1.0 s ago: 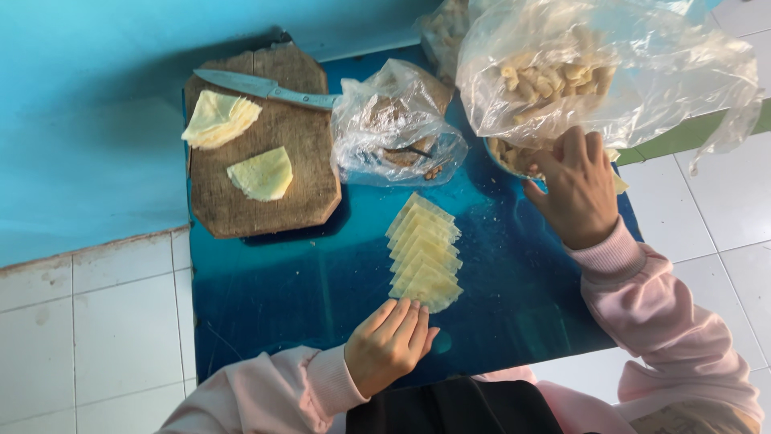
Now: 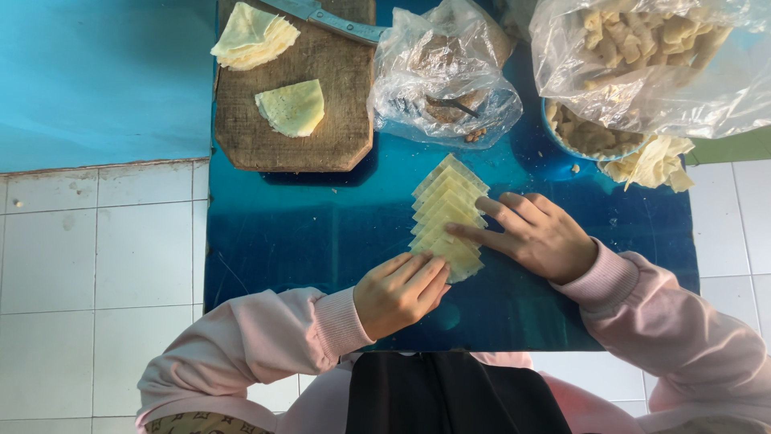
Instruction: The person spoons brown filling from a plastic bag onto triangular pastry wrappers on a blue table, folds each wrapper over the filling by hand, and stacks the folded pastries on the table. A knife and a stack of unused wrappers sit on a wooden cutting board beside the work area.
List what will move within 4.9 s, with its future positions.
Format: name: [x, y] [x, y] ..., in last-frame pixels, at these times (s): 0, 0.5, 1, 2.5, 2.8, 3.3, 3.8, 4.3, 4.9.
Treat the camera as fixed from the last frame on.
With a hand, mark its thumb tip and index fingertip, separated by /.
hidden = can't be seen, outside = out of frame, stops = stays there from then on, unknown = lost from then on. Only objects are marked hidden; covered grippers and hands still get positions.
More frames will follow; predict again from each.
left hand: [444, 285]/[441, 265] [443, 280]/[443, 265] [447, 281]/[447, 266] [450, 286]/[448, 269] [441, 271]/[434, 254] [441, 269]/[437, 253] [447, 270]/[433, 256] [448, 274]/[439, 254] [454, 284]/[442, 260]
right hand: [495, 227]/[446, 221] [491, 240]/[444, 243] [495, 214]/[447, 215] [519, 158]/[551, 120] [530, 161]/[557, 127] [560, 172]/[567, 132] [504, 212]/[449, 208] [505, 222]/[458, 216] [521, 229]/[478, 230]

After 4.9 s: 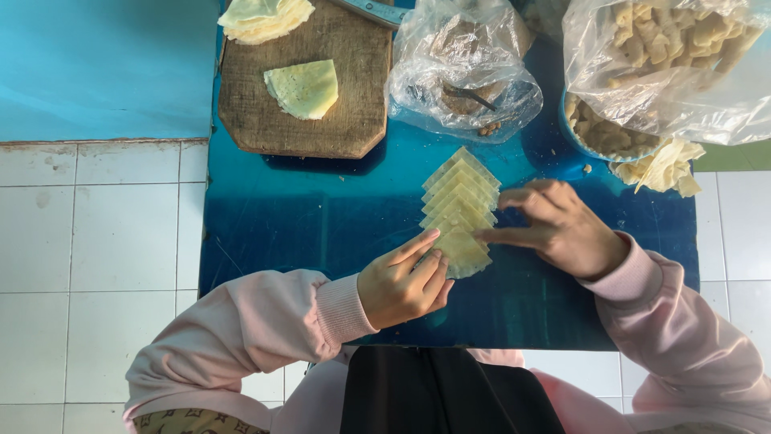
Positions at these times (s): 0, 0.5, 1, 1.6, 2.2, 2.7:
left hand: [450, 283]/[438, 258] [450, 281]/[444, 257] [451, 281]/[447, 258] [439, 278]/[440, 258] stops
right hand: [519, 230]/[477, 230] [509, 201]/[451, 206] [517, 167]/[459, 166] [520, 165]/[484, 132] [583, 172]/[588, 134] [585, 171]/[580, 148]

